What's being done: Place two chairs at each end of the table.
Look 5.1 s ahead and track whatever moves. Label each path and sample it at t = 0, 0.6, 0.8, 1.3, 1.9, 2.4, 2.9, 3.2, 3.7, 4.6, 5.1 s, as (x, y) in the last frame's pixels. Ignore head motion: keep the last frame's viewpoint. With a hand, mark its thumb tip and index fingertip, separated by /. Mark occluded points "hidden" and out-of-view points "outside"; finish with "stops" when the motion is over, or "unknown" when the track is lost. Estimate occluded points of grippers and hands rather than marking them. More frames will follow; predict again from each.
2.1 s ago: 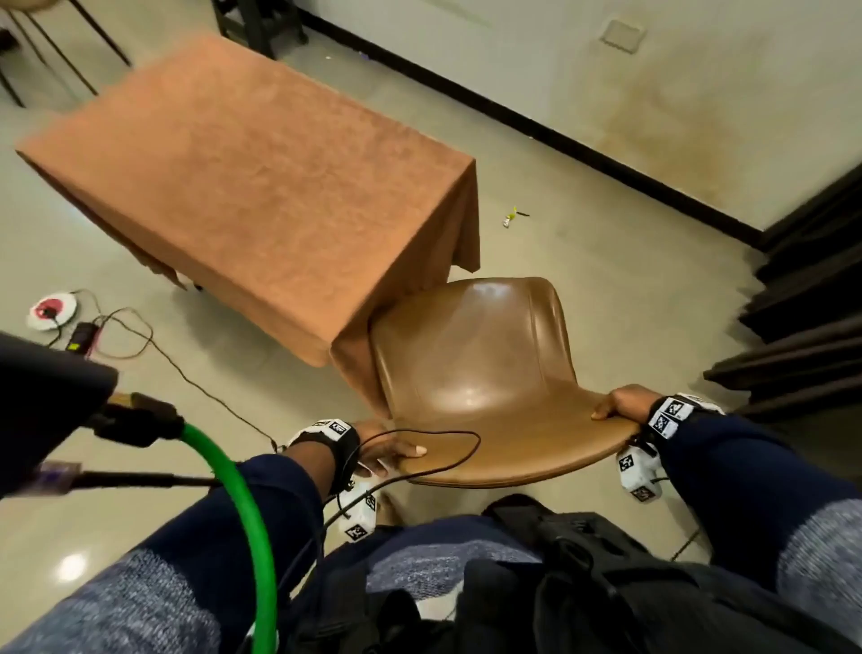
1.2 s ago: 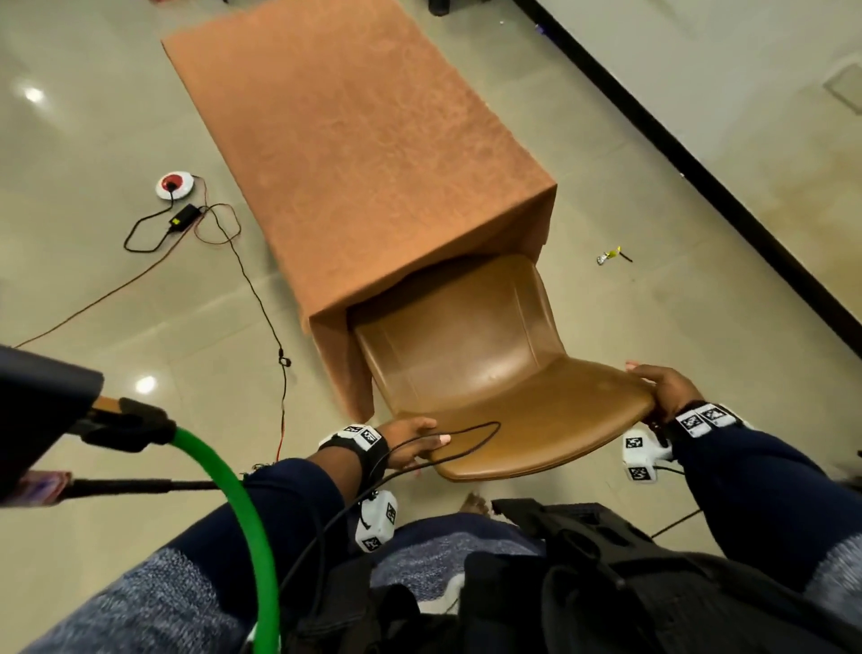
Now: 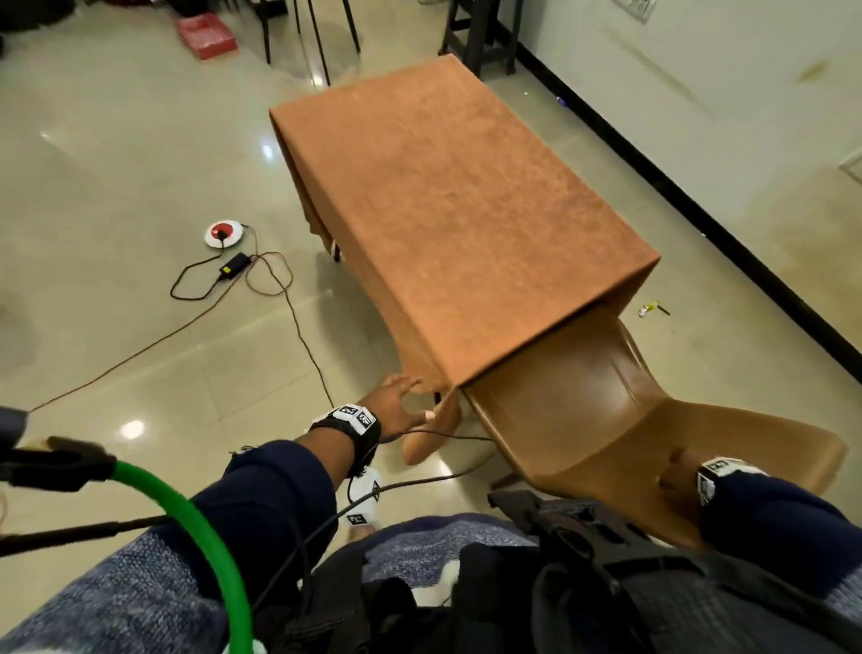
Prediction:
brown chair with black legs: (599, 425) (589, 295) stops
brown chair with black legs: (310, 24) (310, 24) (310, 24) (310, 24) (310, 24) (310, 24) (310, 24) (310, 24) outside outside outside
left hand: (434, 418)/(421, 380) (311, 297)/(306, 292) (285, 250)/(279, 251) (249, 118)/(249, 123) outside outside outside outside outside outside outside
right hand: (652, 474)/(678, 464) (417, 268)/(426, 264) (383, 232)/(391, 230) (301, 123)/(310, 125) (260, 4)/(273, 10) outside outside outside outside outside outside

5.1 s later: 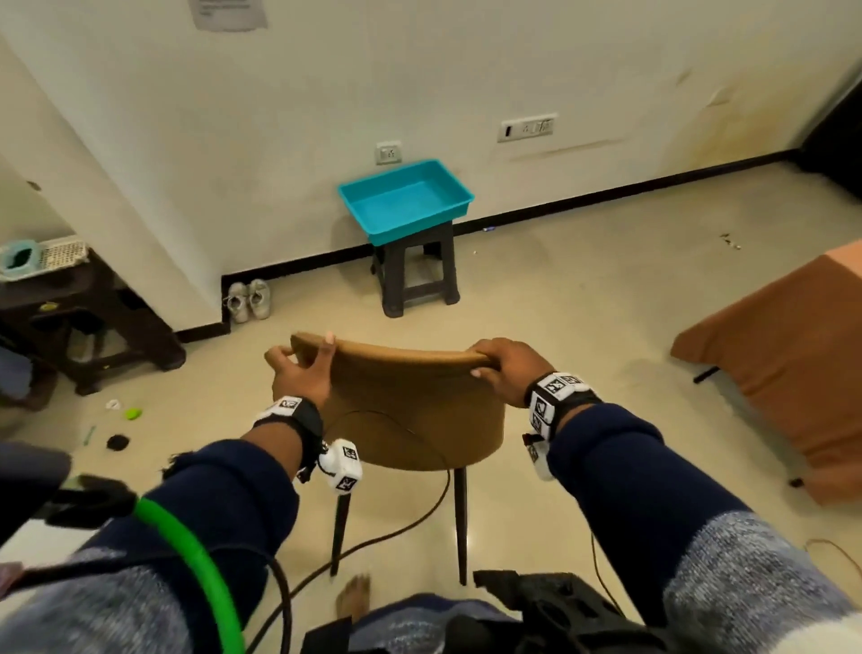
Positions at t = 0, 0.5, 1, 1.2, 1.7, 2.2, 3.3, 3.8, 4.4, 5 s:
brown chair with black legs: (401, 411) (458, 415) (513, 427) (523, 432) (514, 422) (522, 411) (664, 391) (746, 422) (742, 426) (755, 418)
left hand: (331, 330)/(294, 343) (401, 305)/(381, 313) (520, 312)/(493, 299) (563, 325)/(535, 307) (586, 293)/(573, 303) (628, 255)/(608, 269) (852, 239)/(819, 252) (804, 307)/(794, 308) (777, 318)/(781, 310) (802, 312)/(811, 307)
right hand: (473, 369)/(466, 363) (524, 390)/(520, 403) (622, 438)/(608, 475) (651, 467)/(627, 488) (644, 480)/(629, 485) (655, 427)/(624, 449) outside outside outside outside

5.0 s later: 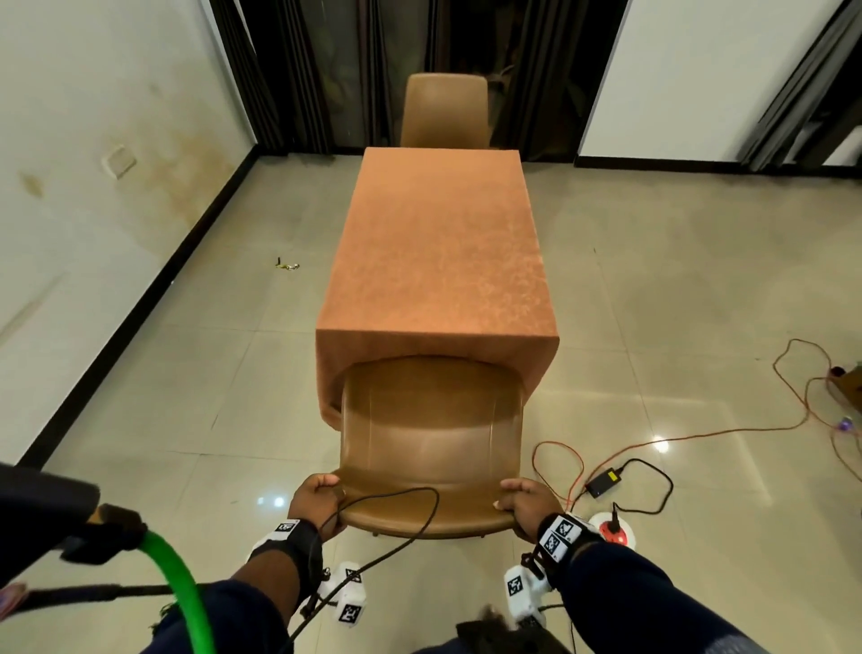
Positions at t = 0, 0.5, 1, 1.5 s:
left hand: (338, 497)/(339, 485) (352, 476)/(343, 479) (396, 497)/(355, 473) (396, 498)/(356, 472)
right hand: (499, 510)/(500, 493) (502, 487)/(508, 477) (482, 478)/(509, 469) (499, 490)/(529, 470)

